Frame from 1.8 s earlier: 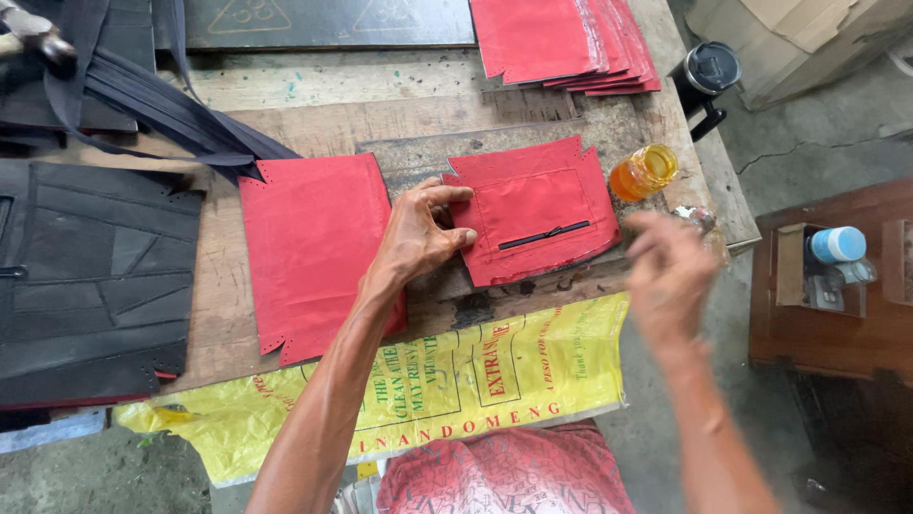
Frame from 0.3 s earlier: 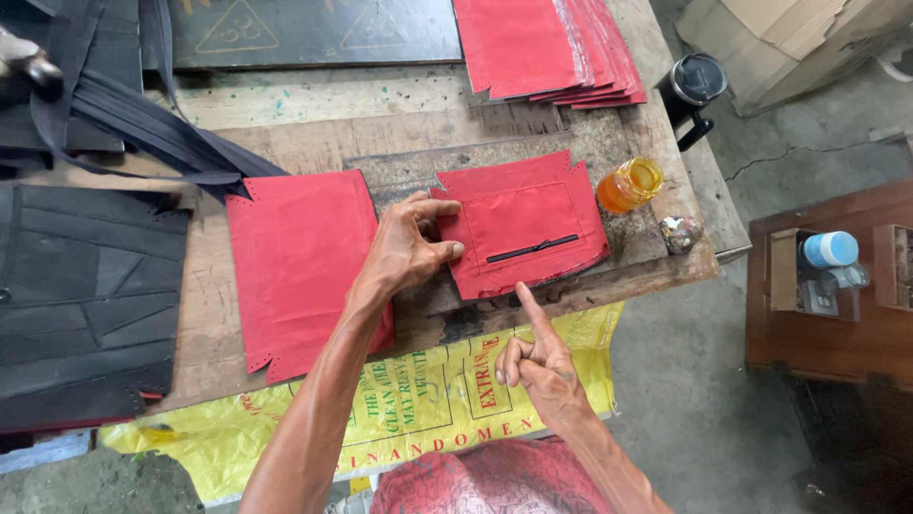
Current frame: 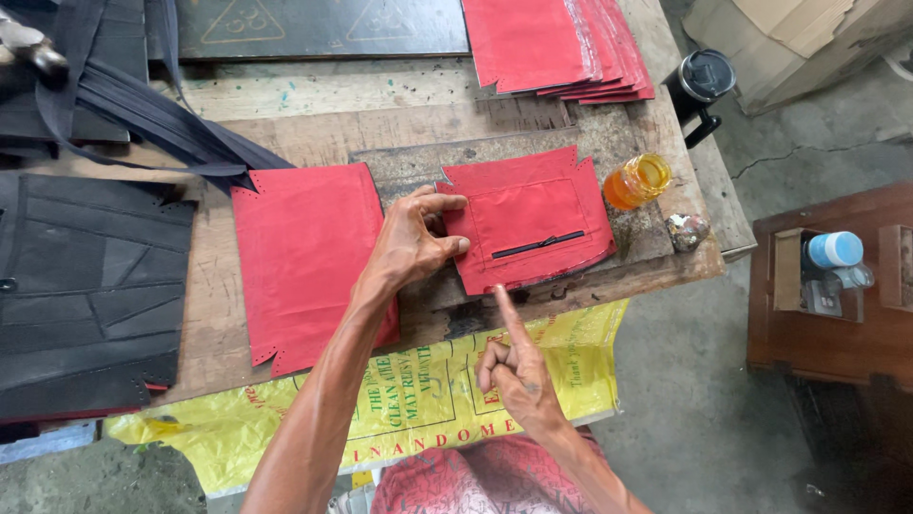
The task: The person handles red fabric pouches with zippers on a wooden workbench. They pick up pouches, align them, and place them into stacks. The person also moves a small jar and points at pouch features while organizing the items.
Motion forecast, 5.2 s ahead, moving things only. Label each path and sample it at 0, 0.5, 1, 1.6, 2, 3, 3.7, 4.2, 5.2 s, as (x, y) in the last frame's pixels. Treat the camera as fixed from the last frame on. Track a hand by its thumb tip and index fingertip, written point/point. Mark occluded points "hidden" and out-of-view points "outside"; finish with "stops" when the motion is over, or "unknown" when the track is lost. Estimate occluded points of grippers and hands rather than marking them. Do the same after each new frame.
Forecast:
right hand: (500, 376)/(503, 290) (487, 354)/(480, 283) (510, 364)/(475, 288) (517, 352)/(480, 287) (530, 351)/(500, 284) (576, 311)/(557, 278) (695, 199)/(660, 182) (693, 190)/(666, 188) (599, 340)/(608, 264)

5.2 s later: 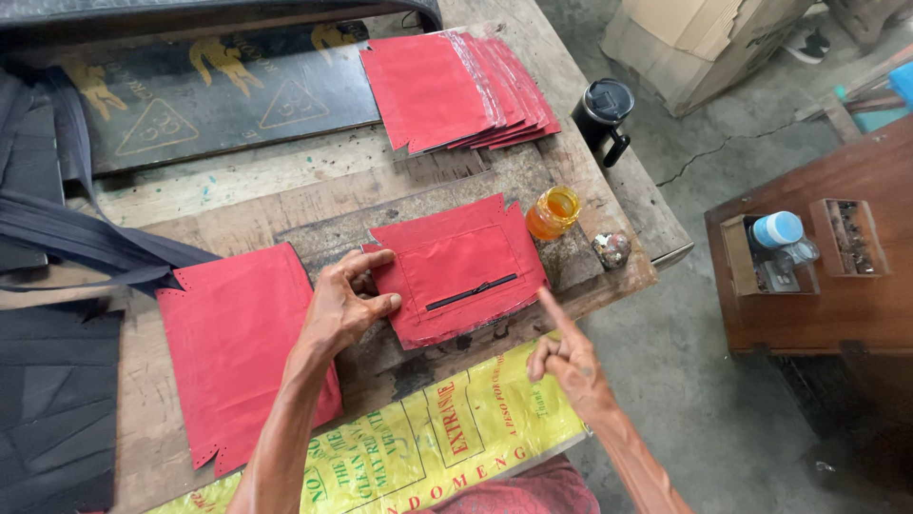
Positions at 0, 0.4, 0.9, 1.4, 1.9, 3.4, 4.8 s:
right hand: (549, 370)/(544, 294) (533, 387)/(516, 313) (510, 383)/(500, 318) (527, 374)/(510, 310) (572, 329)/(550, 279) (573, 339)/(552, 298) (591, 228)/(578, 216)

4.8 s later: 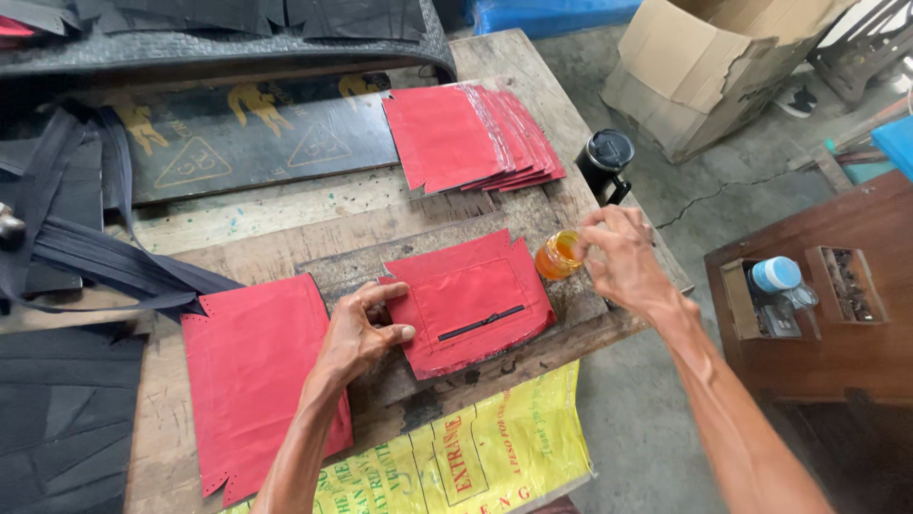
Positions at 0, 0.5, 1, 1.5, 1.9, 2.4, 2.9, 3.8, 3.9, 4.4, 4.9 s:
left hand: (412, 329)/(406, 283) (412, 329)/(402, 284) (414, 329)/(405, 284) (414, 329)/(404, 284) (413, 329)/(402, 284) (413, 329)/(402, 284) (412, 331)/(403, 284) (408, 315)/(400, 284) (410, 311)/(402, 282) (410, 308)/(386, 263) (415, 279)/(395, 262)
right hand: (594, 263)/(581, 251) (496, 424)/(505, 348) (495, 417)/(514, 340) (482, 428)/(493, 348) (465, 437)/(468, 356) (449, 443)/(428, 364) (508, 409)/(498, 343) (567, 359)/(548, 308) (580, 354)/(558, 301) (578, 352)/(549, 302) (564, 361)/(533, 313)

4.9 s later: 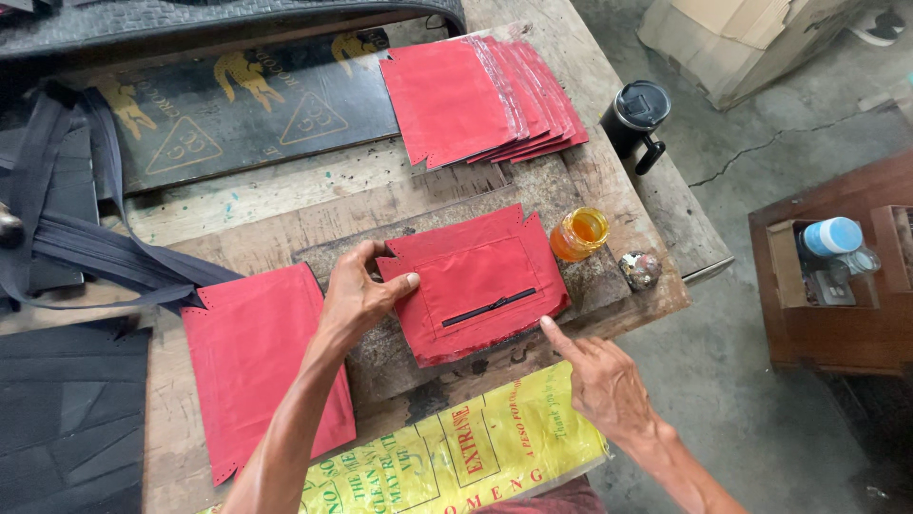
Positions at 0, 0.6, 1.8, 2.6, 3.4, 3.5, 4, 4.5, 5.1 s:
red fabric pouch panel with black zipper: (475, 284) (372, 105) (439, 98) stops
plain red fabric pouch panel: (264, 371) (264, 371) (264, 371) (267, 368) (434, 329) (427, 318) (463, 293) (476, 289) (475, 288)
left hand: (415, 276)/(395, 255) (306, 177)/(286, 140) (434, 147)/(435, 144) (283, 423)/(164, 414) (382, 352)/(358, 277) (356, 331)/(324, 284) (412, 312)/(396, 263) (435, 319)/(414, 254) (432, 314)/(413, 255)
right hand: (582, 363)/(548, 311) (622, 332)/(626, 284) (587, 332)/(591, 283) (572, 326)/(570, 275) (631, 251)/(595, 230) (626, 239)/(593, 225) (649, 266)/(613, 241) (581, 392)/(579, 312) (578, 391)/(572, 309)

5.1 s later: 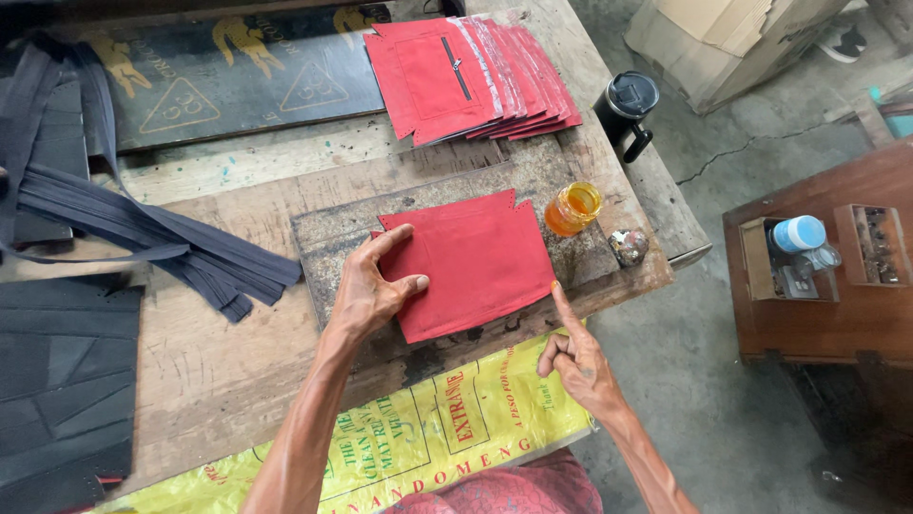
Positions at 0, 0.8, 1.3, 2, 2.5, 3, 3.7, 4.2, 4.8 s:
right hand: (562, 363)/(558, 285) (543, 366)/(520, 306) (525, 377)/(496, 317) (620, 221)/(594, 215) (610, 223)/(607, 208) (489, 393)/(500, 314) (484, 404)/(467, 328) (491, 393)/(452, 333) (626, 220)/(593, 211)

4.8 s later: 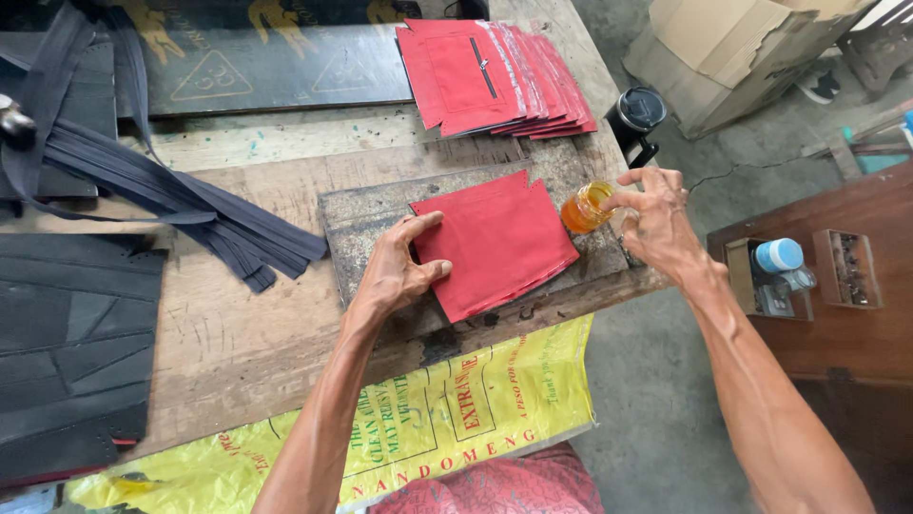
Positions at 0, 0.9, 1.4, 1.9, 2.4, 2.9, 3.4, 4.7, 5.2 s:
right hand: (639, 221)/(609, 211) (502, 370)/(509, 299) (482, 377)/(457, 310) (495, 376)/(455, 313) (511, 385)/(489, 311) (521, 369)/(505, 301) (503, 371)/(461, 317) (609, 301)/(600, 256) (583, 343)/(573, 274)

